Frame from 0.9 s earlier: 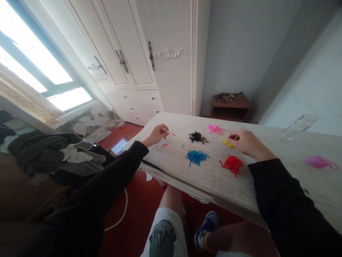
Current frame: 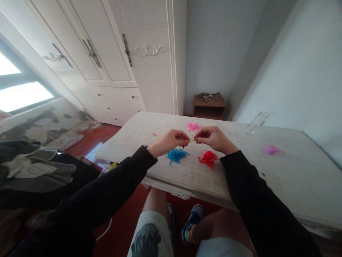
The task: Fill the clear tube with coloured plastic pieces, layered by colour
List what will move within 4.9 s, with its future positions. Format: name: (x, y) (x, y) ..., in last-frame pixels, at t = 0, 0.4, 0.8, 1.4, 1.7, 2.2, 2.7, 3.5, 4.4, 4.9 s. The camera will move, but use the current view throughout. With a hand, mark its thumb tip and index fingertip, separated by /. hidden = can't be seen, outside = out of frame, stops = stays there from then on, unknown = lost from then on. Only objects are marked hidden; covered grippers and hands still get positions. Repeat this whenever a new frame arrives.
black plastic piece: hidden (188, 139) (187, 138) (193, 133) (192, 135) (193, 138) (192, 139) (177, 131) hidden hidden
left hand: (191, 144)/(188, 142) (189, 142)/(185, 140) (190, 142)/(184, 140) (198, 136)/(189, 136) (195, 136)/(188, 136) (190, 144)/(192, 135) (191, 142)/(193, 140) (180, 134)/(179, 128) (185, 136)/(186, 134) (186, 133)/(184, 128)
right hand: (193, 141)/(195, 140) (212, 132)/(211, 133) (199, 135)/(201, 136) (189, 147)/(197, 138) (193, 145)/(197, 137) (195, 143)/(198, 137) (193, 142)/(198, 137) (194, 133)/(197, 130) (193, 133)/(194, 129) (191, 135)/(193, 133)

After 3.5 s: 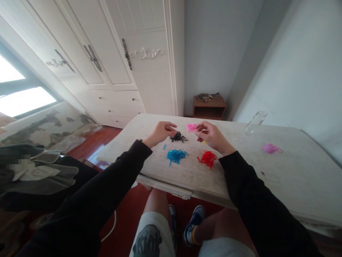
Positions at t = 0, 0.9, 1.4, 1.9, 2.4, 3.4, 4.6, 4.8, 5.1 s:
red plastic piece: (155, 136) (155, 136) (155, 136) (155, 136) (155, 136) (155, 136) (153, 138) (153, 137) (147, 141)
left hand: (179, 134)/(178, 128) (184, 136)/(185, 135) (185, 134)/(183, 129) (196, 134)/(192, 132) (193, 125)/(192, 123) (175, 147)/(175, 148) (150, 141)/(154, 139) (153, 139)/(154, 139) (148, 144)/(148, 144)
right hand: (193, 133)/(196, 131) (192, 133)/(193, 130) (190, 136)/(192, 134) (195, 133)/(196, 134) (206, 127)/(206, 129) (199, 131)/(198, 131) (199, 134)/(198, 136) stops

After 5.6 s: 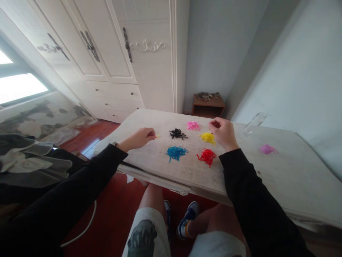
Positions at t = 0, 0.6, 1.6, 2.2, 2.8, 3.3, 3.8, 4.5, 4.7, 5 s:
clear plastic tube: (255, 124) (255, 124) (255, 124) (255, 124) (255, 124) (255, 124) (255, 124) (247, 117) (208, 118) (202, 126)
yellow plastic piece: (158, 136) (158, 136) (157, 136) (161, 132) (201, 125) hidden hidden hidden hidden hidden
red plastic piece: (155, 136) (203, 146) hidden hidden hidden hidden hidden hidden hidden hidden
left hand: (156, 138)/(155, 139) (201, 148)/(202, 148) (159, 137)/(158, 138) (164, 135)/(161, 132) (199, 125)/(195, 120) (194, 119)/(194, 119) (183, 112)/(183, 114) (189, 119)/(192, 116) (197, 126)/(199, 111) (200, 132)/(203, 122)
right hand: (210, 125)/(209, 128) (212, 124)/(211, 126) (210, 126)/(209, 128) (206, 127)/(206, 130) (202, 125)/(204, 127) (214, 127)/(213, 129) (218, 126)/(217, 126) (242, 115)/(248, 109) (209, 117)/(213, 110) (198, 130)/(204, 121)

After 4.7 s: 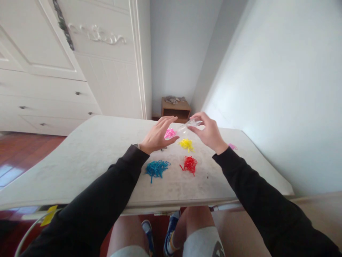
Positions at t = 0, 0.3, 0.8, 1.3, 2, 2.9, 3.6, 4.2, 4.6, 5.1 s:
clear plastic tube: (188, 127) (183, 136) (181, 147) (181, 148) (182, 153) (183, 153) (182, 149) (178, 142) stops
left hand: (178, 136)/(178, 120) (181, 142)/(184, 132) (184, 151)/(185, 142) (182, 152)/(186, 144) (182, 157)/(188, 151) (185, 159)/(191, 152) (185, 154)/(189, 145) (182, 144)/(181, 134) (181, 146)/(185, 137) (182, 147)/(186, 138)
right hand: (189, 127)/(192, 120) (181, 142)/(185, 131) (192, 169)/(187, 161) (192, 162)/(191, 162) (196, 155)/(194, 154) (193, 154)/(190, 155) (200, 150)/(194, 151) (182, 156)/(183, 157) (193, 143)/(193, 146) (191, 140)/(188, 141)

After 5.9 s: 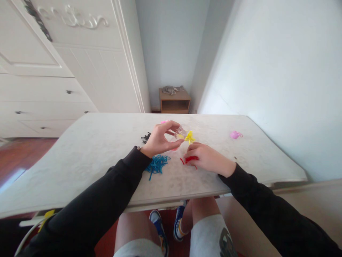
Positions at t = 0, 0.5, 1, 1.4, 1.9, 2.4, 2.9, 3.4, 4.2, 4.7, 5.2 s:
bunch of red plastic pieces: (191, 159) (195, 156) (201, 144) (193, 138) (189, 142) (184, 138) (175, 147) (172, 143) (171, 143) (171, 147) (170, 141)
left hand: (184, 140)/(182, 130) (183, 142)/(184, 132) (182, 146)/(189, 137) (184, 146)/(189, 137) (186, 148)/(191, 138) (185, 143)/(187, 132) (182, 141)/(181, 129) (181, 142)/(182, 132) (183, 144)/(187, 134) (183, 137)/(181, 127) (183, 138)/(181, 129)
right hand: (188, 162)/(185, 164) (194, 155)/(189, 157) (198, 143)/(196, 144) (192, 140)/(191, 142) (193, 140)/(194, 140) (202, 135)/(200, 134) (191, 167)/(186, 154) (194, 157)/(190, 158) (193, 136)/(191, 140) (195, 138)/(196, 140) (196, 154)/(197, 158)

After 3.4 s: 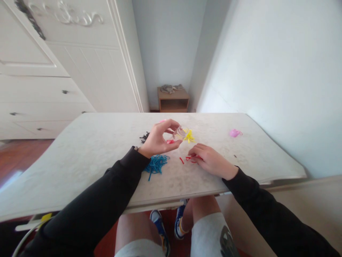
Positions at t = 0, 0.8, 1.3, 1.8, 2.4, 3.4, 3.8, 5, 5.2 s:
bunch of red plastic pieces: (170, 142) (170, 142) (171, 146) (170, 140) (170, 141) (172, 143) (173, 144) (180, 143) (181, 144)
left hand: (180, 141)/(181, 130) (183, 143)/(186, 133) (182, 136)/(180, 126) (182, 137)/(180, 128) (183, 141)/(182, 131) (185, 145)/(188, 136) (186, 145)/(188, 135) (184, 133)/(179, 123) (186, 135)/(181, 125)
right hand: (194, 156)/(189, 158) (192, 135)/(191, 139) (194, 137)/(196, 138) (195, 153)/(196, 157) (201, 158)/(198, 158) (193, 138)/(190, 142) (190, 136)/(192, 138) (206, 155)/(208, 152) (209, 162)/(207, 161)

